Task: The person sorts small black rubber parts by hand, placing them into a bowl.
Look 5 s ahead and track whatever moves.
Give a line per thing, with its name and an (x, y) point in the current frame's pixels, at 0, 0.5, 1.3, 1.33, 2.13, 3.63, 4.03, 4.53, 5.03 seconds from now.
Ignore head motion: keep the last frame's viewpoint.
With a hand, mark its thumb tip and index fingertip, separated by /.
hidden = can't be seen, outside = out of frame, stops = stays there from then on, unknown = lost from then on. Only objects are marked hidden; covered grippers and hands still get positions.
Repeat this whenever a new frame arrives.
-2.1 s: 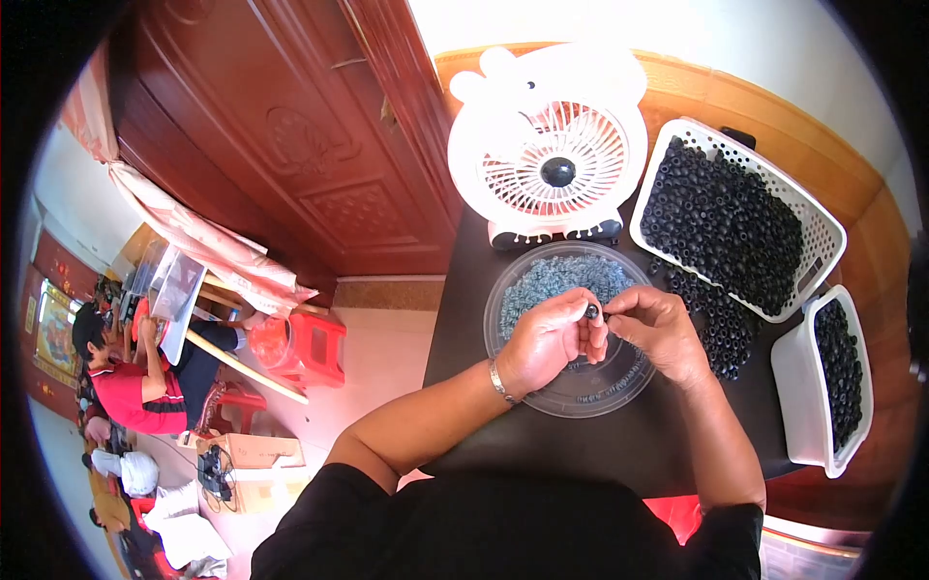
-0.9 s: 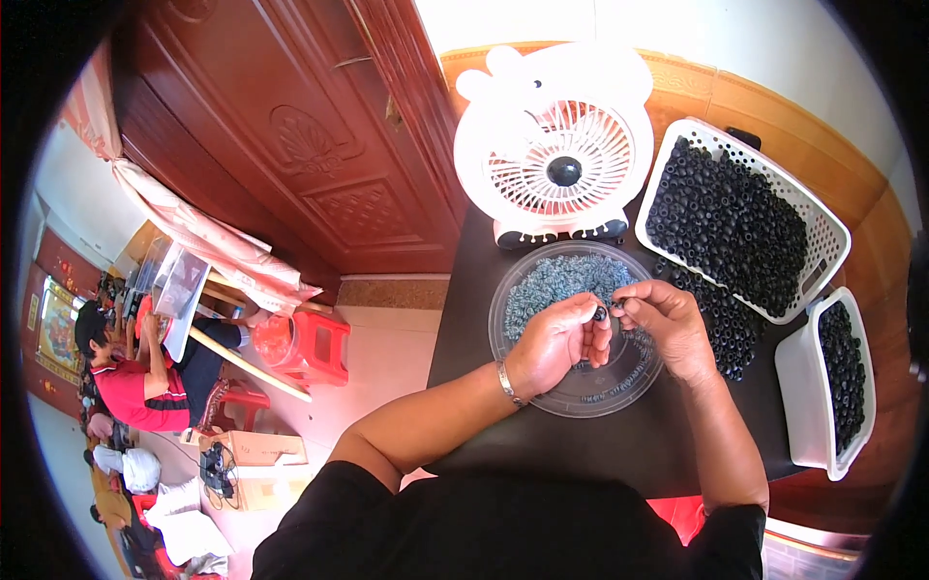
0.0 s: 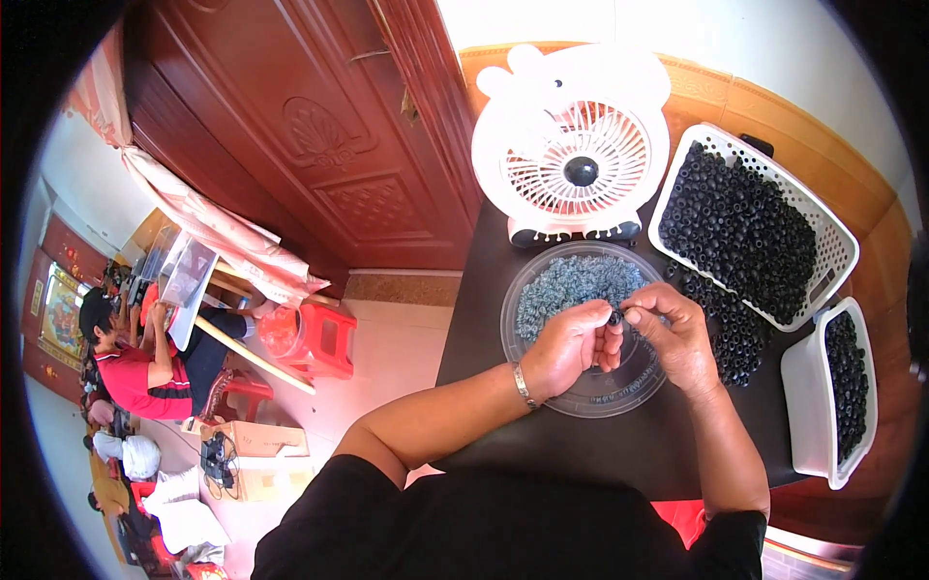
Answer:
left hand: (604, 305)/(614, 328) (602, 306)/(613, 326) (599, 309)/(615, 319) (600, 310)/(616, 319) (612, 320)/(628, 333) (615, 322)/(615, 338) (607, 316)/(622, 329) (608, 315)/(620, 327) (616, 319)/(620, 338)
right hand: (631, 313)/(630, 312) (624, 316)/(627, 317) (614, 333)/(623, 307) (615, 332)/(624, 307) (634, 319)/(636, 317) (618, 344)/(628, 318) (616, 344)/(627, 315) (618, 338)/(632, 309) (633, 326)/(636, 322)

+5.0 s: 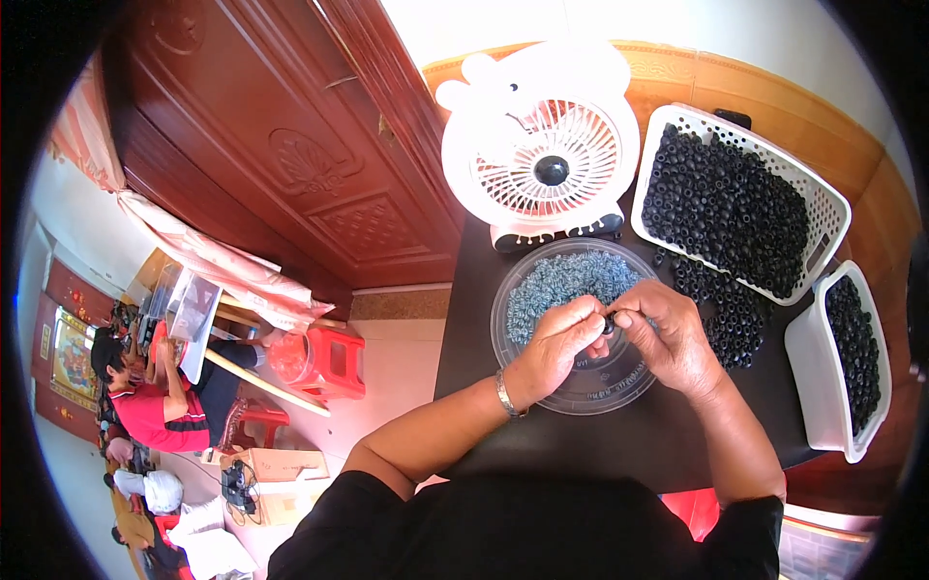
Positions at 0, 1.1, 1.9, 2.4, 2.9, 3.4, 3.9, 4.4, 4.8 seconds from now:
left hand: (600, 314)/(608, 332) (599, 313)/(601, 330) (591, 308)/(605, 322) (595, 315)/(601, 323) (604, 321)/(604, 333) (613, 332)/(602, 343) (615, 333)/(604, 344) (601, 315)/(598, 329) (603, 317)/(600, 330)
right hand: (617, 318)/(620, 314) (621, 320)/(611, 312) (611, 323)/(614, 312) (633, 318)/(633, 306) (632, 321)/(627, 312) (630, 334)/(628, 324) (626, 334)/(620, 326) (603, 336)/(613, 310) (608, 334)/(609, 309)

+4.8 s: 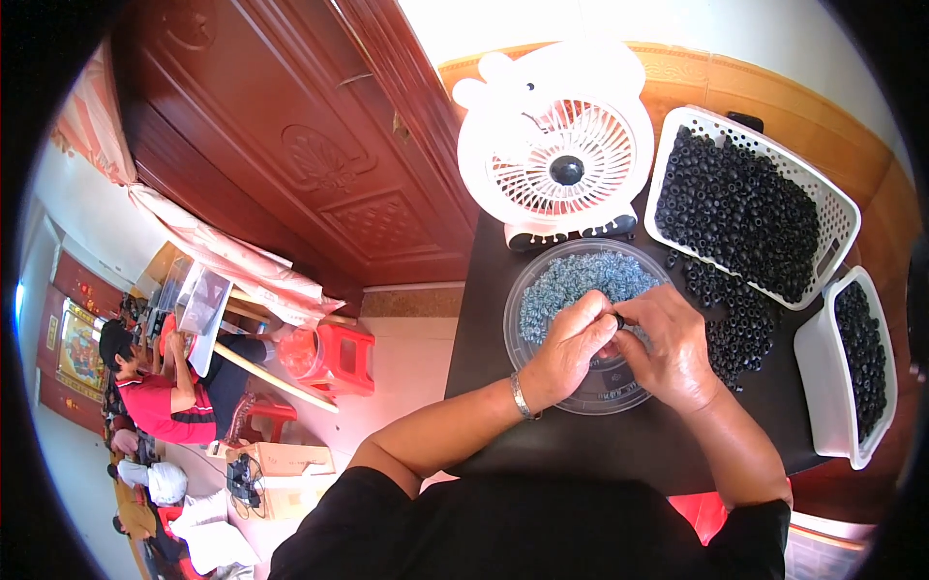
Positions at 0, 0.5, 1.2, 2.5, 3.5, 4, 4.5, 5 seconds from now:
small black rubber part: (618, 320) (617, 317) (618, 310) (610, 316) (606, 319) (602, 314) stops
left hand: (616, 317)/(612, 330) (609, 311)/(613, 325) (608, 307)/(627, 322) (598, 301)/(604, 325) (598, 305)/(597, 325) (589, 302)/(597, 321) (593, 306)/(592, 313) (602, 317)/(596, 314)
right hand: (620, 334)/(622, 310) (621, 330)/(625, 307) (621, 326)/(623, 300) (622, 320)/(622, 309) (618, 312)/(617, 325) (617, 313)/(605, 312) (616, 317)/(602, 309) (614, 318)/(611, 319)

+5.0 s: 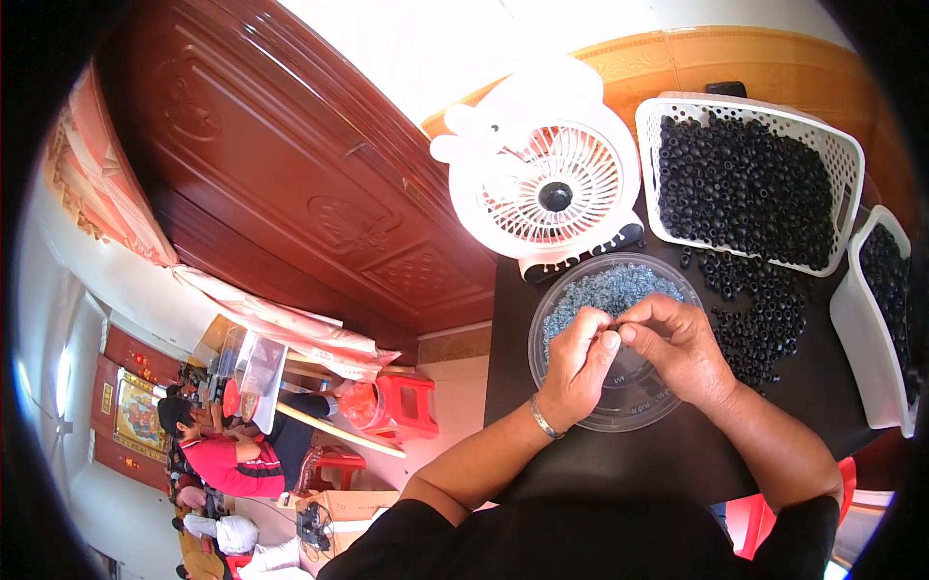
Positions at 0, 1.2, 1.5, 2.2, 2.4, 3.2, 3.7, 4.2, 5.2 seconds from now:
small black rubber part: hidden hidden hidden hidden hidden (674, 302) (625, 321) (632, 323) (631, 316)
left hand: (612, 333)/(610, 331) (602, 321)/(611, 337) (606, 324)/(614, 341) (619, 327)/(627, 341) (618, 327)/(625, 340) (631, 320)/(632, 332) (617, 315)/(637, 324) stops

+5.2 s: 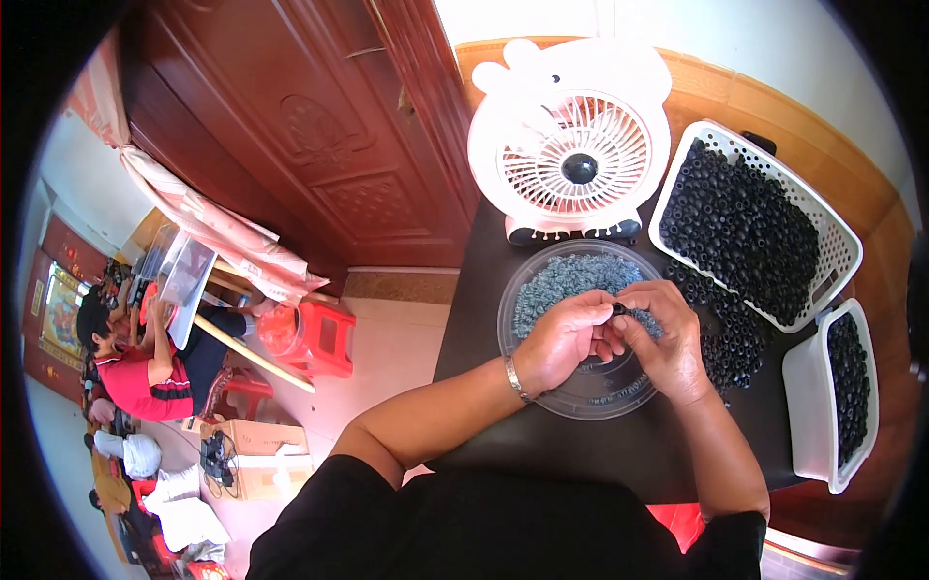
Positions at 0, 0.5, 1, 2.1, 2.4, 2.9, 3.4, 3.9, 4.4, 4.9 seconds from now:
small black rubber part: (618, 309) (617, 317) (621, 315) (619, 314) (621, 318) (620, 319) (615, 315) (618, 322) (598, 291) (581, 272)
left hand: (606, 304)/(619, 314) (608, 305)/(618, 313) (610, 310)/(623, 312) (609, 309)/(623, 313) (615, 319)/(627, 321) (609, 313)/(626, 317) (607, 313)/(621, 315) (608, 316)/(622, 317) (588, 287)/(599, 296) (573, 270)/(583, 277)
right hand: (621, 322)/(629, 305) (620, 326)/(626, 306) (623, 328)/(630, 308) (623, 330)/(625, 302) (628, 328)/(634, 310) (625, 329)/(627, 308) (628, 332)/(626, 296) (620, 339)/(629, 310) (683, 287)/(688, 277) (606, 365)/(607, 357)

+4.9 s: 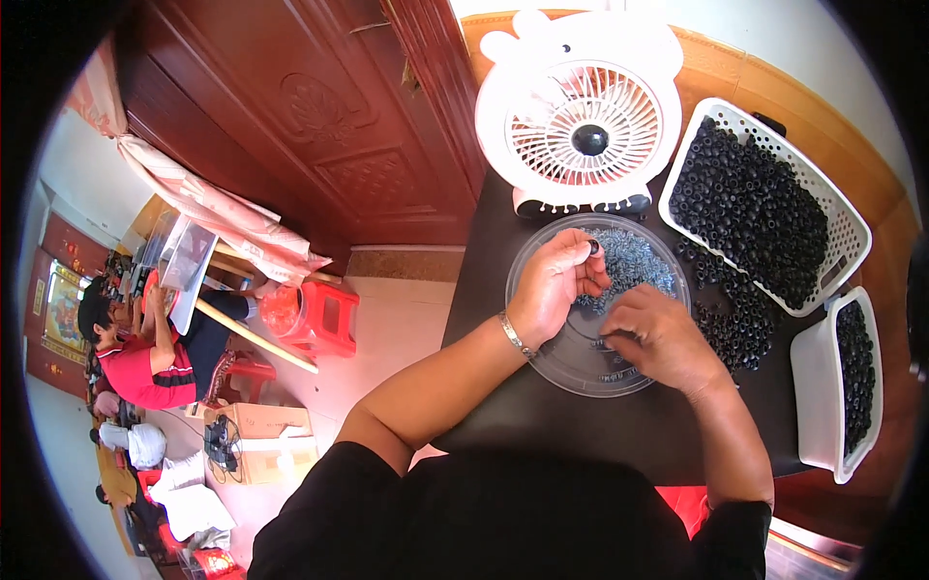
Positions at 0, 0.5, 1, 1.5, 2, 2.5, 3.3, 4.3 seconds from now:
small black rubber part: (592, 246) (594, 251) (619, 274) (625, 288) (618, 283) (631, 296) (619, 279) (631, 293)
left hand: (584, 244)/(594, 252) (586, 248)/(596, 255) (607, 271)/(619, 277) (617, 284)/(630, 296) (604, 274)/(620, 283) (620, 288)/(631, 300) (606, 274)/(620, 281) (620, 284)/(633, 293)
right hand: (616, 342)/(618, 334) (606, 351)/(606, 346) (651, 276)/(649, 273) (633, 286)/(642, 286) (633, 290)/(637, 281) (635, 302)/(647, 300) (724, 303)/(730, 298) (667, 271)/(657, 264)

